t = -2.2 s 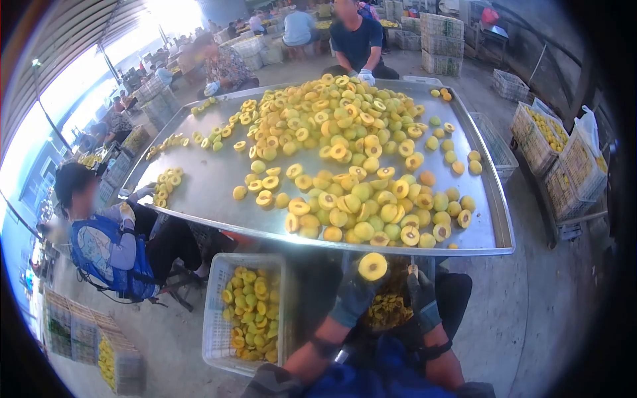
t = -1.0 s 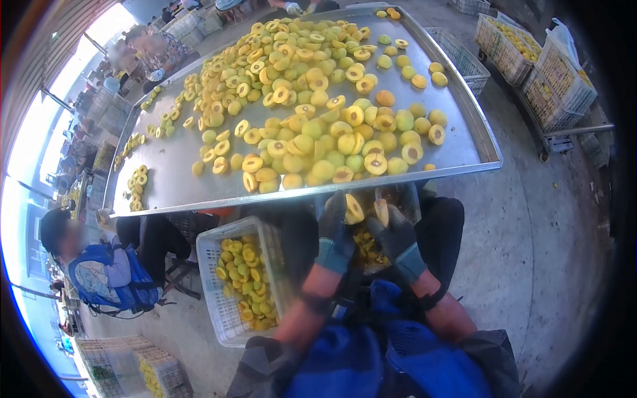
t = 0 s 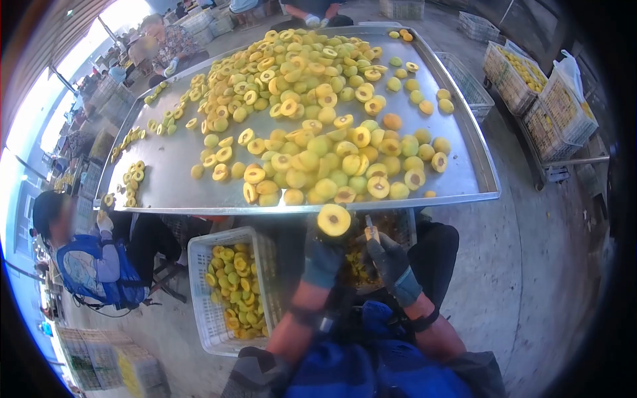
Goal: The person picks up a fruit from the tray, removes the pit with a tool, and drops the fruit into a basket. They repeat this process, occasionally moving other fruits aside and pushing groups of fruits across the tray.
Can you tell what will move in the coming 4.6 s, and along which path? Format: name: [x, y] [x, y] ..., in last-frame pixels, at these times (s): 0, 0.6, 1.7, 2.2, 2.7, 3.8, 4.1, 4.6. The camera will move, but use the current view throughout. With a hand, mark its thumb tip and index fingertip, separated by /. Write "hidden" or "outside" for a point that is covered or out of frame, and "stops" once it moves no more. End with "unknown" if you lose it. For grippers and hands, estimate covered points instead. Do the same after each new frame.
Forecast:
wooden-handled pitting tool: [371, 232] [379, 218] [355, 236] [355, 237] [356, 235] hidden hidden hidden
yellow peach half: [333, 220] [351, 221] [348, 222] [349, 222] [352, 216] stops
left hand: [326, 217]/[340, 208] [333, 214]/[348, 209] [338, 214]/[343, 207] [335, 214]/[329, 200] [344, 213]/[331, 193] [359, 227]/[359, 208] [362, 212]/[359, 206] [352, 212]/[351, 207]
right hand: [370, 239]/[362, 242] [378, 228]/[376, 220] [350, 252]/[353, 238] [346, 257]/[354, 243] [348, 243]/[352, 242] [343, 252]/[343, 240] [355, 240]/[351, 236] [353, 242]/[349, 241]

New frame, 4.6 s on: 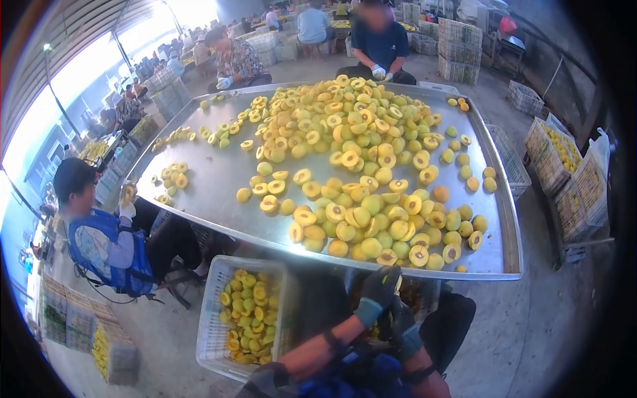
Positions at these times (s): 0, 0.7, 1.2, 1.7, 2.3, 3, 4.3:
wooden-handled pitting tool: hidden [428, 290] [418, 291] [414, 296] [397, 302] [389, 298] [385, 295]
yellow peach half: [396, 282] [391, 287] [380, 290] [383, 278] [381, 282] [384, 286] [386, 284]
left hand: [395, 276]/[394, 271] [389, 288]/[393, 272] [369, 276]/[388, 278] [377, 277]/[385, 261] [364, 275]/[380, 264] [371, 276]/[388, 270] [384, 276]/[394, 276]
right hand: [388, 303]/[383, 300] [424, 293]/[411, 302] [409, 296]/[404, 298] [411, 300]/[405, 303] [394, 312]/[396, 307] [384, 306]/[386, 297] [379, 309]/[379, 300]

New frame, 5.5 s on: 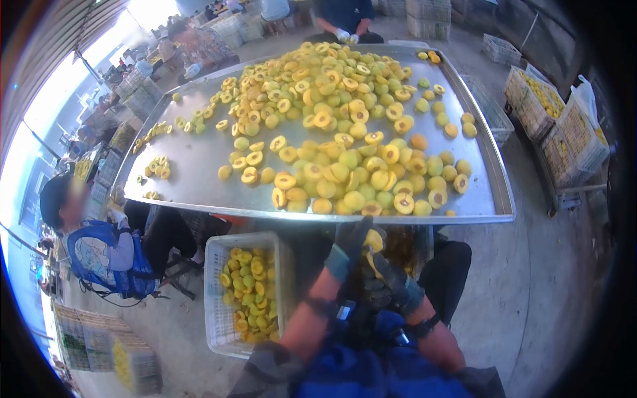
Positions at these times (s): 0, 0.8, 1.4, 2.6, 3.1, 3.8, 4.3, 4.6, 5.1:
wooden-handled pitting tool: [371, 261] [380, 264] [377, 252] [373, 257] [364, 256] [434, 237] [468, 193] [459, 186] [446, 162]
yellow peach half: [372, 241] [382, 246] [381, 236] [221, 277] hidden hidden hidden hidden hidden
left hand: [366, 217]/[378, 229] [383, 223]/[390, 239] [376, 220]/[376, 216] [225, 283]/[222, 282] [359, 248]/[354, 232] [340, 184]/[346, 166] [412, 190]/[401, 155] [406, 179]/[393, 148] [382, 172]/[387, 161]
right hand: [378, 254]/[371, 271] [388, 257]/[382, 277] [376, 256]/[375, 261] [369, 253]/[383, 260] [363, 257]/[366, 255] [440, 225]/[429, 231] [458, 198]/[476, 162] [449, 190]/[466, 154] [435, 165]/[454, 130]

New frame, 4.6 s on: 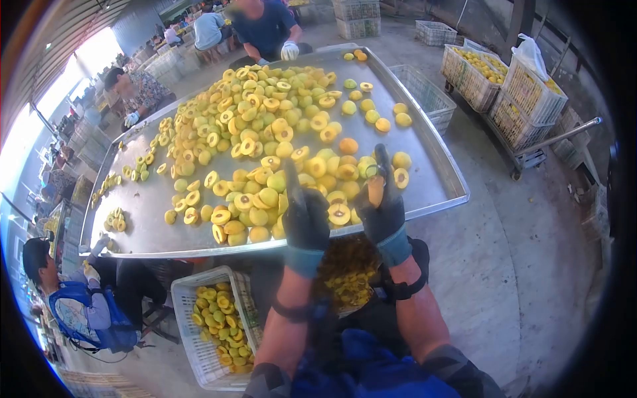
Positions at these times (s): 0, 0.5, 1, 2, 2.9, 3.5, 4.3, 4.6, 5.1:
wooden-handled pitting tool: [375, 190] [355, 168] [346, 163] [373, 203] [378, 212] [381, 212] [354, 225] [322, 248] [314, 256]
yellow peach half: hidden hidden hidden hidden hidden hidden [274, 219] [287, 233] [300, 245]
left hand: [313, 198]/[293, 169] [292, 193]/[296, 181] [295, 186]/[280, 158] [248, 181]/[254, 168] [296, 181]/[291, 176] [302, 223]/[292, 215] [266, 229]/[273, 211] [277, 241]/[288, 223] [271, 241]/[298, 223]
right hand: [364, 198]/[377, 154] [344, 175]/[359, 132] [337, 163]/[347, 129] [361, 209]/[363, 197] [371, 207]/[370, 201] [373, 208]/[372, 202] [350, 234]/[352, 222] [321, 257]/[318, 250] [311, 261]/[312, 263]

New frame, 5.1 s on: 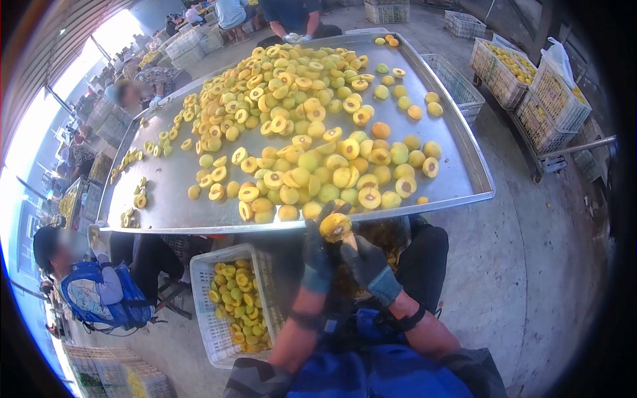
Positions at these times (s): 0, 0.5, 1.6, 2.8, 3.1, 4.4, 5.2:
wooden-handled pitting tool: [348, 239] [351, 234] [326, 245] [317, 236] [315, 243] [337, 257] [346, 256]
yellow peach half: [334, 227] [334, 221] [297, 226] [307, 222] [313, 223] [332, 229] [345, 233]
left hand: [306, 221]/[333, 204] [301, 211]/[337, 201] [277, 227]/[296, 214] [309, 224]/[282, 211] [311, 229]/[287, 211] [328, 221]/[324, 210] [339, 221]/[342, 218]
right hand: [345, 244]/[345, 245] [347, 244]/[346, 245] [325, 259]/[325, 251] [315, 247]/[312, 239] [310, 253]/[309, 247] [341, 248]/[342, 266] [353, 248]/[356, 268]

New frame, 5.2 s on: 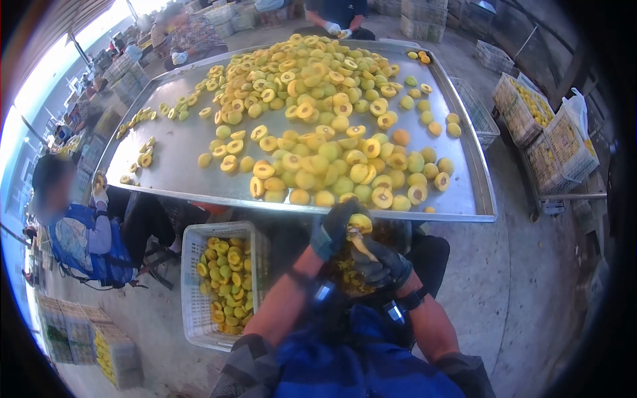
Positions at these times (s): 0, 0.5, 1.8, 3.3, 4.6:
wooden-handled pitting tool: [360, 245] [388, 232] [360, 248] [355, 205] [342, 207]
yellow peach half: [359, 224] [328, 205] hidden hidden hidden
left hand: [357, 211]/[359, 209] [315, 191]/[322, 191] [298, 174]/[295, 172] [323, 179]/[343, 171] [325, 183]/[336, 173]
right hand: [369, 238]/[368, 258] [387, 231]/[382, 258] [363, 253]/[359, 257] [358, 222]/[352, 201] [341, 233]/[339, 202]

